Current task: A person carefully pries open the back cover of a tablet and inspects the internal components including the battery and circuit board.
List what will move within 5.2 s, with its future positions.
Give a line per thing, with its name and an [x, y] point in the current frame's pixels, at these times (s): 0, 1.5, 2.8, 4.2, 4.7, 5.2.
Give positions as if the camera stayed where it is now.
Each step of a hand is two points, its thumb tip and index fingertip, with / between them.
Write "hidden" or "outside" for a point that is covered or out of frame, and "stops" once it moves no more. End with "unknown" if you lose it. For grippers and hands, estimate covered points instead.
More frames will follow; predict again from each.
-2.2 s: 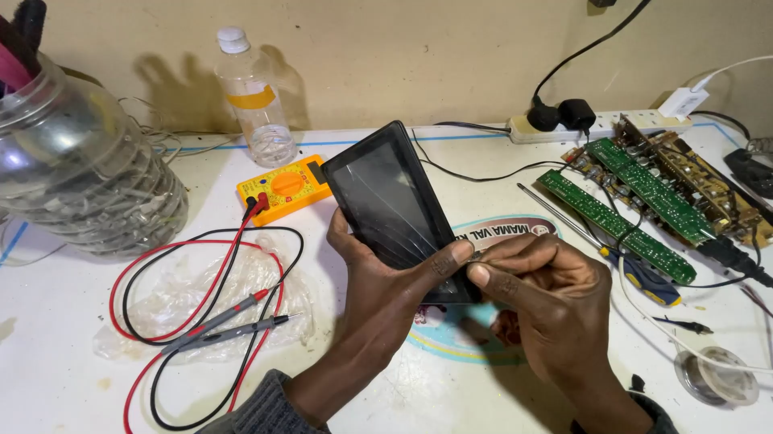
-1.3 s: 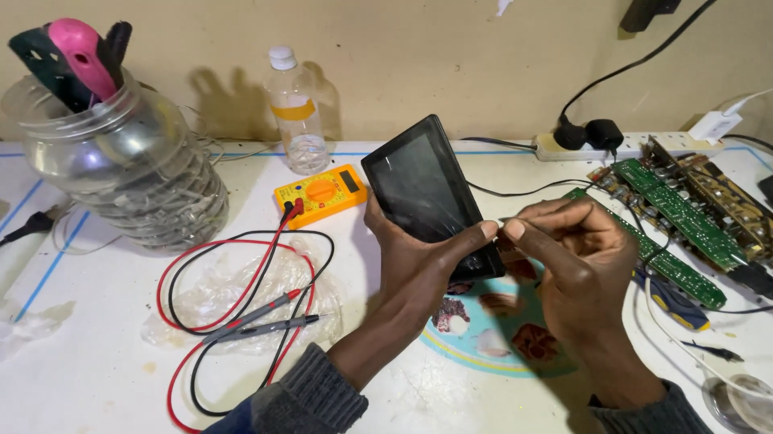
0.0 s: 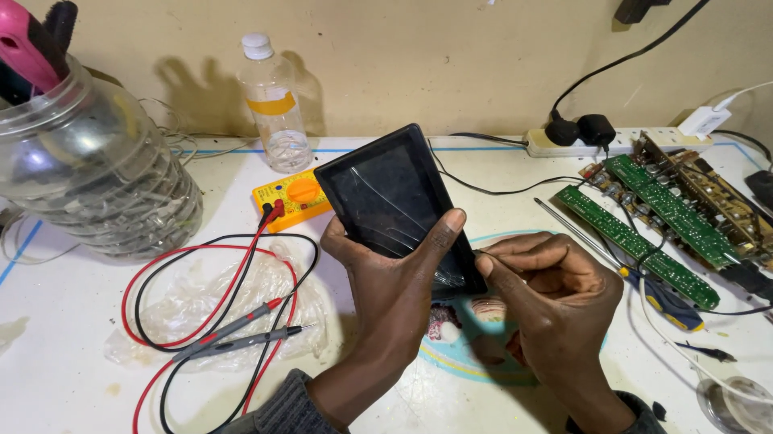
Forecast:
tablet with cracked screen: [396, 207] [449, 227] [447, 235] [380, 236] [441, 247] [452, 265]
black tablet back cover: hidden hidden [502, 251] [445, 256] [398, 249] [351, 265]
thin metal pry tool: [479, 252] [523, 227] [540, 229] [501, 244] [495, 239] [490, 235]
left hand: [454, 214]/[355, 200] [509, 273]/[394, 192] [475, 253]/[468, 200] [410, 254]/[417, 217] [340, 197]/[394, 178] [333, 188]/[405, 196]
right hand: [483, 259]/[503, 270] [527, 239]/[548, 253] [533, 232]/[546, 246] [497, 253]/[508, 261] [454, 309]/[470, 313] [496, 243]/[479, 267]

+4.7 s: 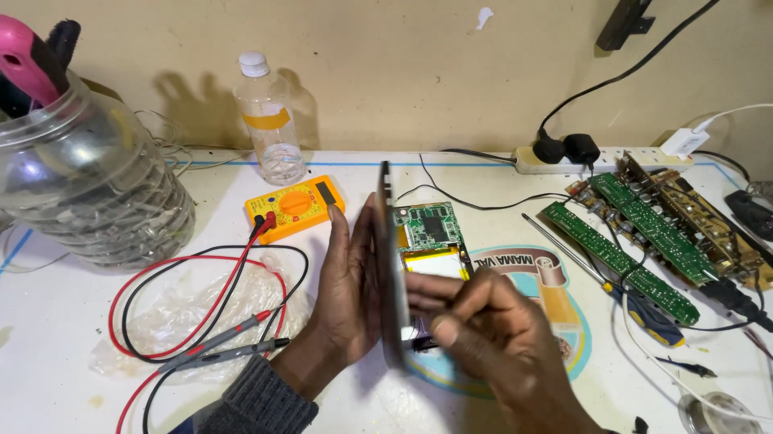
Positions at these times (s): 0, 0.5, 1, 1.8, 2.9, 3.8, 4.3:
tablet with cracked screen: [432, 263] [443, 281] [465, 280] [472, 291] [447, 293] [496, 324] [451, 247]
black tablet back cover: [389, 265] [343, 280] [366, 323] [385, 390] [375, 351] [318, 303] [318, 303]
thin metal pry tool: [485, 256] [480, 252] [527, 248] [513, 259] [485, 264] hidden hidden
black power plug with cord: [729, 297] [729, 297] [729, 297] [729, 297] [729, 297] [741, 312] outside
left hand: [334, 212]/[388, 194] [327, 203]/[398, 212] [329, 193]/[387, 234] [378, 336]/[413, 256] [400, 271]/[405, 241] [572, 277]/[601, 245] outside
right hand: [442, 326]/[458, 330] [486, 259]/[469, 283] [522, 253]/[489, 274] [534, 260]/[504, 283] [486, 269]/[478, 256] outside outside

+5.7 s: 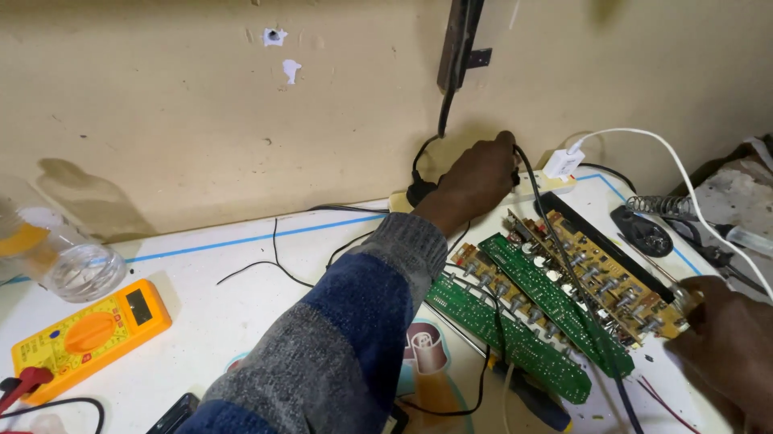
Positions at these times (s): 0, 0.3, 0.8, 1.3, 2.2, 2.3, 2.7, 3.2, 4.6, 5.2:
tablet with cracked screen: [277, 370] [277, 370] [277, 370] [277, 370] [277, 370] [277, 370] [277, 370] [277, 370] outside outside
black tablet back cover: [175, 416] [175, 416] [175, 416] [175, 416] [175, 416] [175, 416] [175, 416] [175, 416] outside outside
black power plug with cord: [510, 163] [505, 154] [521, 151] [522, 153] [522, 150] [522, 149] [521, 152] [521, 165] [474, 240] [474, 240]
clear tester screwdriver: [676, 289] [677, 282] [677, 289] [706, 259] [563, 186] [558, 187] [553, 201] [569, 200] [306, 405] [306, 405]
left hand: [502, 172]/[509, 164] [503, 157]/[501, 155] [526, 158]/[520, 155] [529, 156]/[525, 160] [528, 153]/[520, 161] [528, 152]/[521, 160] [524, 155]/[523, 148] [526, 183]/[510, 157] outside outside/[191, 421]
right hand: [667, 331]/[684, 287] [701, 312]/[694, 312] [676, 319]/[687, 310] [713, 278]/[724, 264] [564, 184]/[561, 186] [561, 187]/[562, 186] [553, 202]/[558, 199] [569, 213]/[571, 203] outside/[333, 420] outside/[338, 422]

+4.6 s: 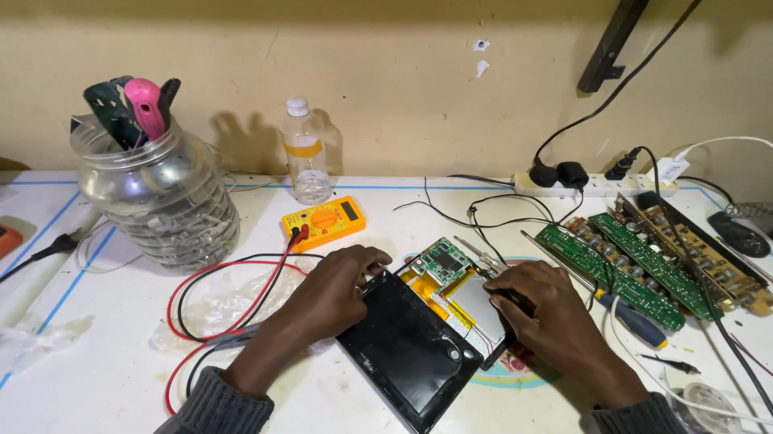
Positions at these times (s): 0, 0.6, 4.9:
tablet with cracked screen: [457, 293] [462, 290] [436, 276]
black tablet back cover: [408, 350] [416, 354] [433, 360]
left hand: [353, 296]/[388, 267] [387, 295]/[406, 261] unknown
right hand: [495, 303]/[488, 287] [504, 307]/[494, 285] [505, 290]/[499, 273]

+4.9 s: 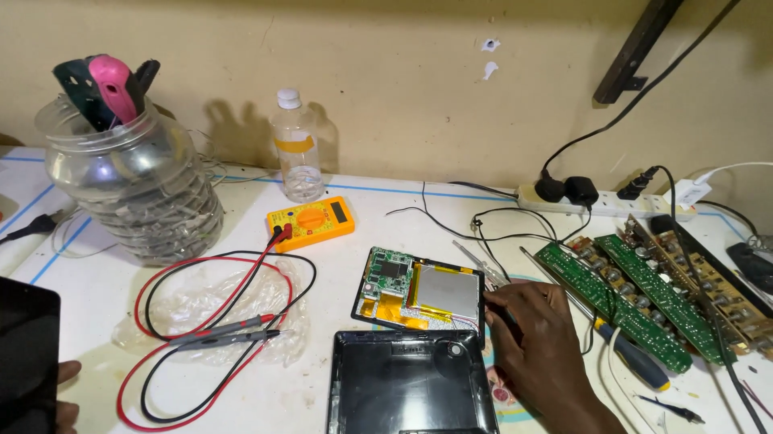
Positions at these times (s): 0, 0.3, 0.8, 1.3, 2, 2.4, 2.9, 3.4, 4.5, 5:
black tablet back cover: [411, 383] [411, 383] [411, 383] [411, 383] [411, 383] [411, 383] [411, 383] [412, 389] [388, 387] [391, 390]
thin metal pry tool: [498, 307] [498, 312] [500, 316] [501, 318] hidden hidden [505, 320] [496, 343] hidden hidden
black smartphone: hidden [35, 340] [33, 325] [34, 322] [61, 319] [61, 317] stops
right hand: [490, 315]/[486, 296] [488, 315]/[484, 295] [488, 315]/[485, 295] [487, 316]/[483, 295] [484, 315]/[480, 296] [482, 314]/[478, 294] [485, 310]/[483, 298] [468, 336]/[466, 335] [430, 361]/[416, 326] [432, 360]/[414, 330]

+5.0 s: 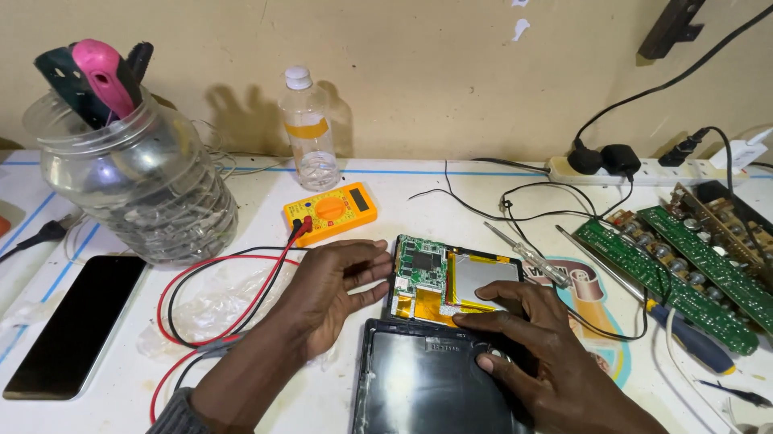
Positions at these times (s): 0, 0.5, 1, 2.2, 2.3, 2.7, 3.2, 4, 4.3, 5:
tablet with cracked screen: [457, 285] [462, 275] [455, 275] [449, 273] [448, 273] [450, 271] [447, 269] [451, 267] [450, 264] [464, 257]
black tablet back cover: [435, 383] [459, 382] [451, 391] stops
thin metal pry tool: hidden hidden [488, 312] [454, 295] [453, 294] [455, 296] [458, 297] hidden hidden hidden
left hand: [385, 251]/[386, 246] [409, 274]/[417, 250] [407, 266]/[414, 248] [401, 265]/[410, 246] [402, 264]/[409, 245] [402, 264]/[409, 244] [404, 264]/[410, 248] [404, 264]/[408, 247] [406, 263]/[410, 246] [428, 248]/[428, 235]
right hand: [482, 354]/[457, 321] [505, 327]/[495, 302] [473, 309]/[476, 305] [439, 299]/[436, 293] [438, 298]/[436, 291] [439, 295]/[435, 288] [440, 296]/[438, 295] [421, 295]/[411, 293] [427, 295]/[414, 297] [435, 288]/[430, 283]

